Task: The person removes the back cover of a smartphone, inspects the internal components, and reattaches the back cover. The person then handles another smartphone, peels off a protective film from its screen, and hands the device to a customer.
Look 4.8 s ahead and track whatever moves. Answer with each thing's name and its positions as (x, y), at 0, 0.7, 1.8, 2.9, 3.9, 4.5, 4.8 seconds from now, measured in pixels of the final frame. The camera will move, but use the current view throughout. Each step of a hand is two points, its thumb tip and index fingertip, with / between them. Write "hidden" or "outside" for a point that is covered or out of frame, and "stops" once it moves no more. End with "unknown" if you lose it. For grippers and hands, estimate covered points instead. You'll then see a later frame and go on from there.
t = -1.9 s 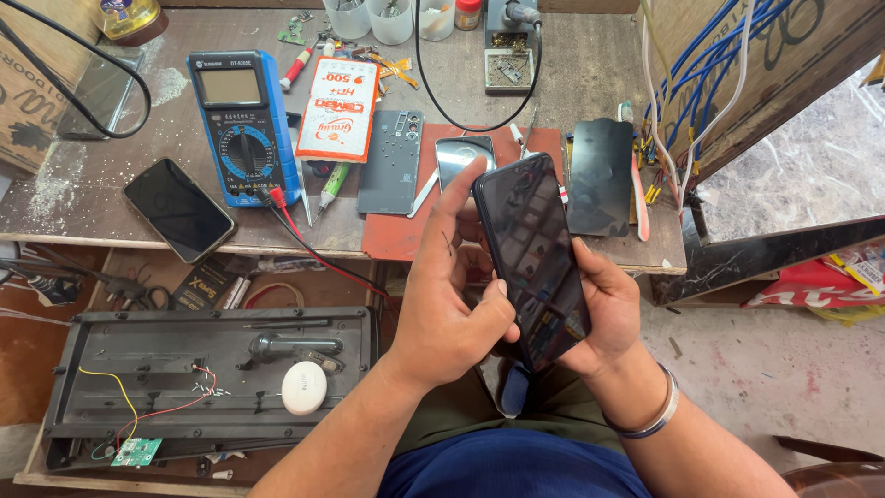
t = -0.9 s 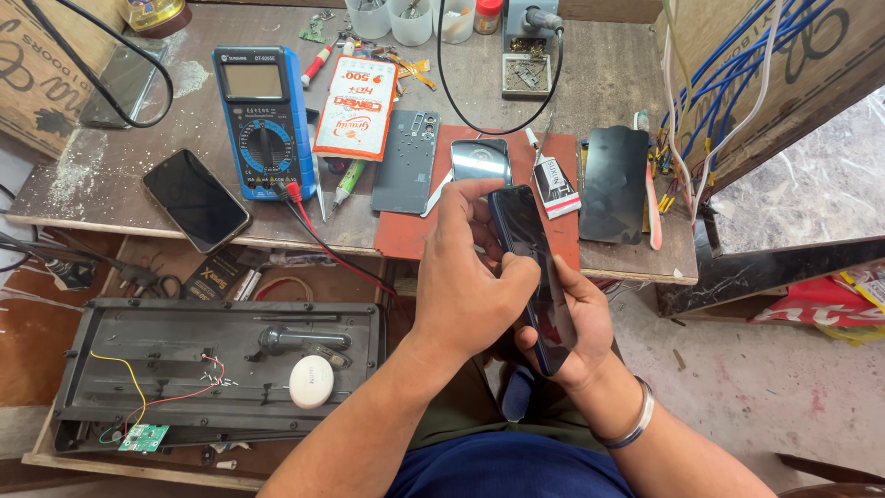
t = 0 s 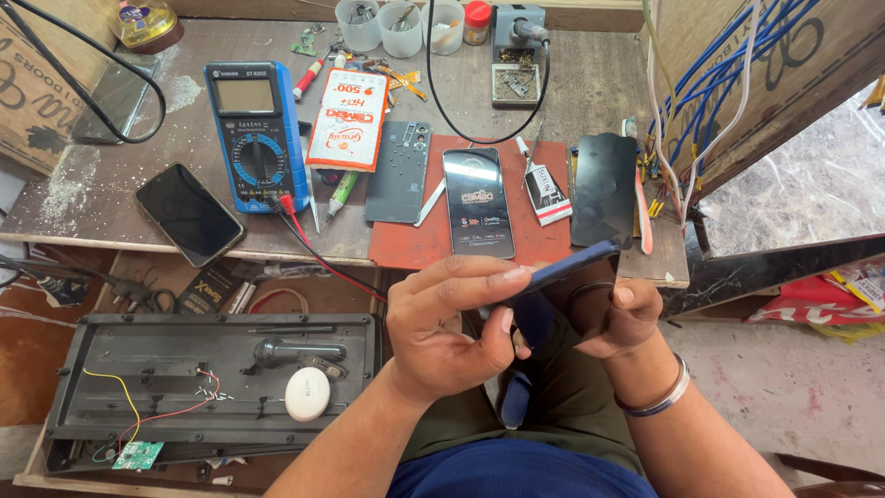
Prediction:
black smartphone with blue frame: (556, 296) (551, 295) (572, 257) (551, 253) (502, 215) (492, 165) (489, 177)
smartphone with orange-printed screen film: (477, 203) (477, 203) (476, 205) (466, 202) (440, 283) (467, 249) (485, 227)
left hand: (505, 301)/(519, 275) (493, 295)/(505, 280) (473, 247)/(440, 205) (454, 224)/(411, 173) (426, 324)/(400, 335) (451, 286)/(421, 302) (468, 264)/(436, 282)
right hand: (627, 296)/(541, 277) (619, 296)/(527, 290) (579, 256)/(566, 229) (564, 251)/(541, 225) (505, 226)/(492, 198) (506, 211)/(501, 178) (557, 203)/(514, 195)

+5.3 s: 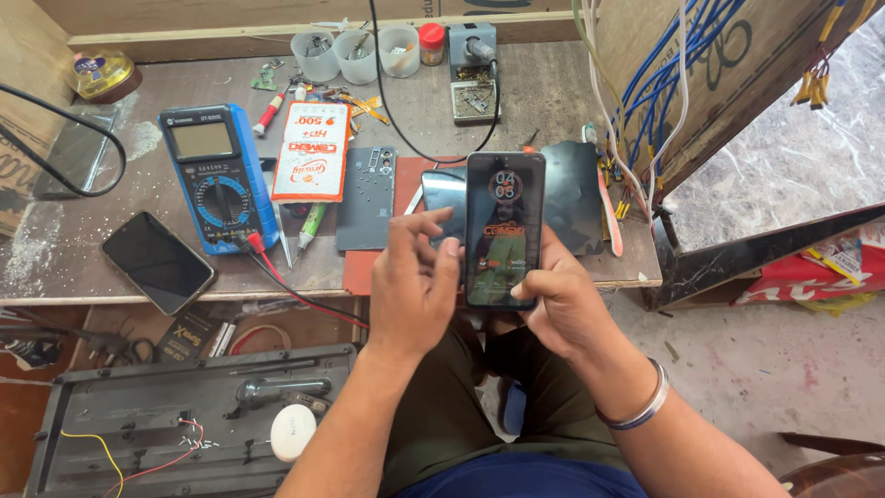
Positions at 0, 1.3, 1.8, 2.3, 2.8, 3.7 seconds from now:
smartphone with orange-printed screen film: (503, 230) (563, 253) (817, 249) (834, 89) (869, 77) outside
left hand: (454, 242)/(437, 228) (408, 257)/(414, 271) (379, 257)/(388, 269) (389, 259)/(397, 275) stops
right hand: (520, 287)/(498, 218) (568, 278)/(545, 246) (759, 270)/(741, 230) (798, 97)/(786, 86) (827, 92)/(820, 81) (827, 83)/(853, 78)

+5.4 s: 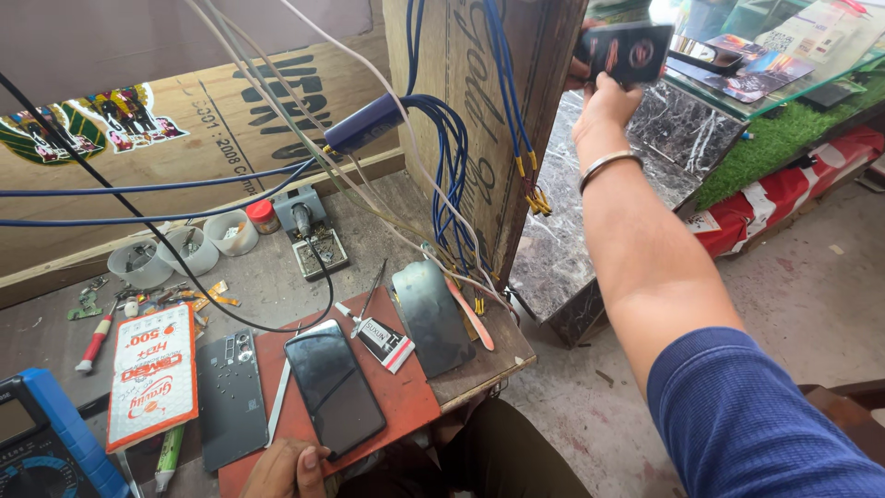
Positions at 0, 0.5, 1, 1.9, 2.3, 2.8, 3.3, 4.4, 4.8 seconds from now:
black smartphone with blue frame: (333, 387) (333, 387) (333, 387) (333, 387) (333, 387) (333, 387) (335, 372) (302, 351) (319, 368)
smartphone with orange-printed screen film: (622, 53) outside outside outside hidden hidden hidden hidden hidden
right hand: (606, 60)/(634, 59) outside (630, 31)/outside (604, 248)/(626, 207) (602, 259)/(664, 206) (448, 372)/(440, 351) (380, 395)/(385, 336) (369, 369)/(361, 323) (368, 317)/(357, 285)

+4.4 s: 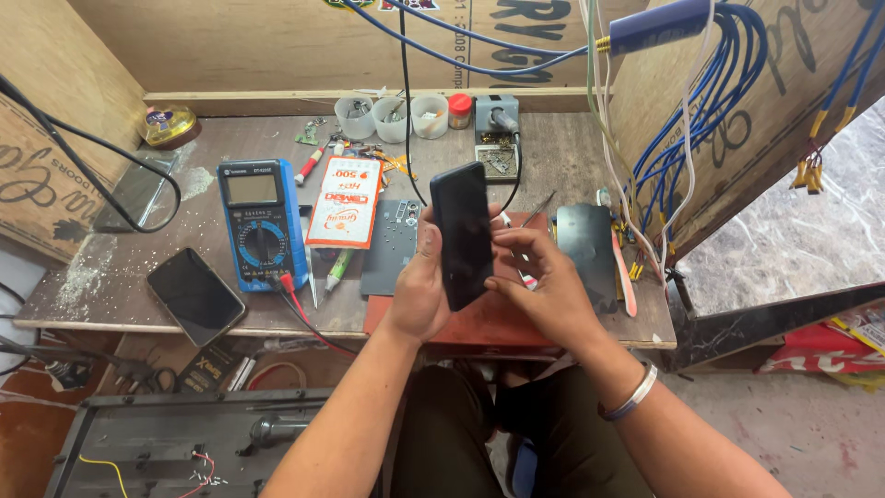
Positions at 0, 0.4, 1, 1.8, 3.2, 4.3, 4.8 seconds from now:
black smartphone with blue frame: (462, 235) (474, 255) (470, 264) (472, 263) (462, 272) (469, 273) (469, 273)
left hand: (424, 227)/(465, 200) (458, 267)/(467, 221) (468, 274)/(470, 223) (470, 267)/(468, 218) (434, 263)/(433, 255) (431, 259)/(447, 252) (433, 256)/(446, 249)
right hand: (489, 285)/(498, 243) (519, 236)/(521, 204) (484, 248)/(473, 196) (481, 249)/(478, 196) (476, 260)/(480, 212) (508, 232)/(503, 218) (511, 234)/(501, 221)

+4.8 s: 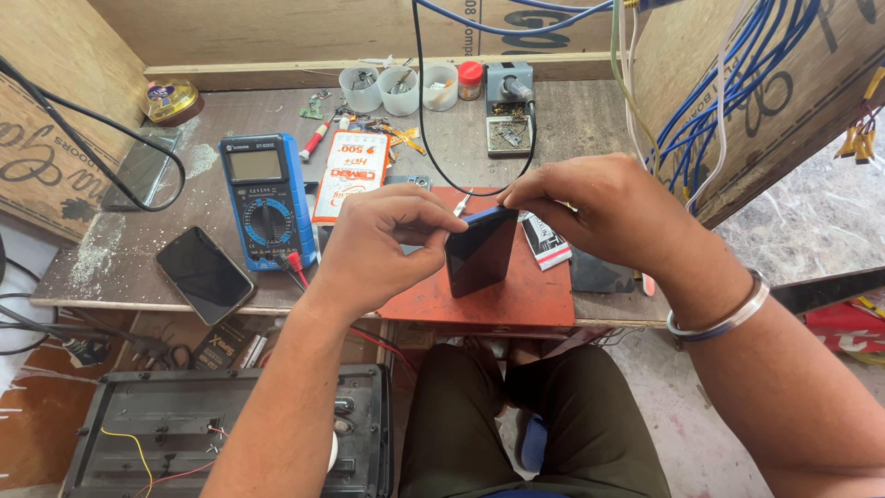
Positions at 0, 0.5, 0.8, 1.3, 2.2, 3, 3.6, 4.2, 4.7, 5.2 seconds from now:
left hand: (443, 234)/(456, 226) (445, 237)/(458, 225) (446, 249)/(461, 231) (446, 251)/(458, 230) (446, 250)/(459, 223) (431, 245)/(464, 213) (432, 245)/(466, 216) (438, 248)/(469, 221) (441, 246)/(472, 214) (449, 232)/(473, 213)
right hand: (524, 211)/(513, 197) (523, 212)/(519, 199) (534, 220)/(536, 213) (535, 230)/(546, 216) (527, 230)/(532, 198) (515, 238)/(525, 206) (515, 270)/(514, 230) (541, 228)/(537, 196) (527, 225)/(518, 210) (530, 220)/(524, 208)

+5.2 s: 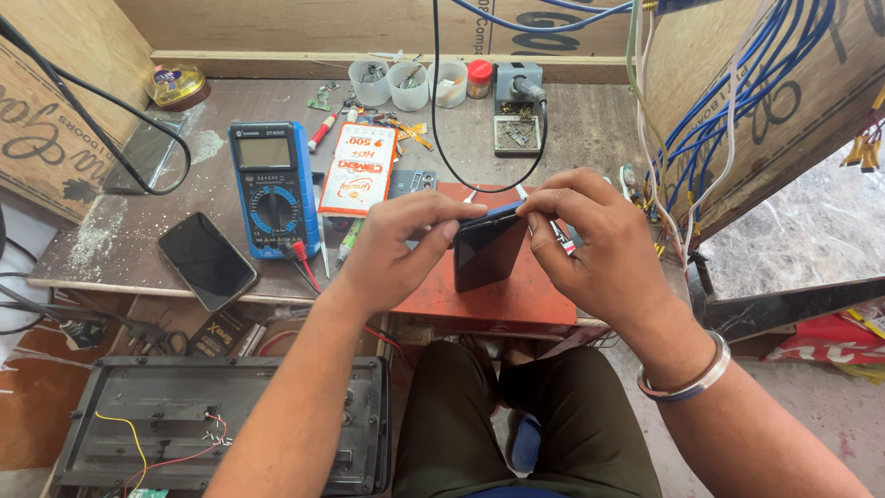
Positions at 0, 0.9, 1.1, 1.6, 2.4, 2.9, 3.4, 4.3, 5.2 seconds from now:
left hand: (454, 227)/(478, 210) (456, 223)/(470, 211) (457, 227)/(474, 208) (450, 232)/(476, 208) (448, 238)/(466, 199) (448, 255)/(446, 185) (431, 216)/(492, 191) (485, 268)/(522, 209) (471, 258)/(515, 198)
right hand: (535, 219)/(530, 206) (524, 218)/(521, 205) (520, 220)/(517, 207) (529, 216)/(524, 205) (525, 203)/(522, 191) (518, 201)/(513, 187) (516, 205)/(514, 192) (532, 235)/(530, 218) (616, 188)/(605, 220)

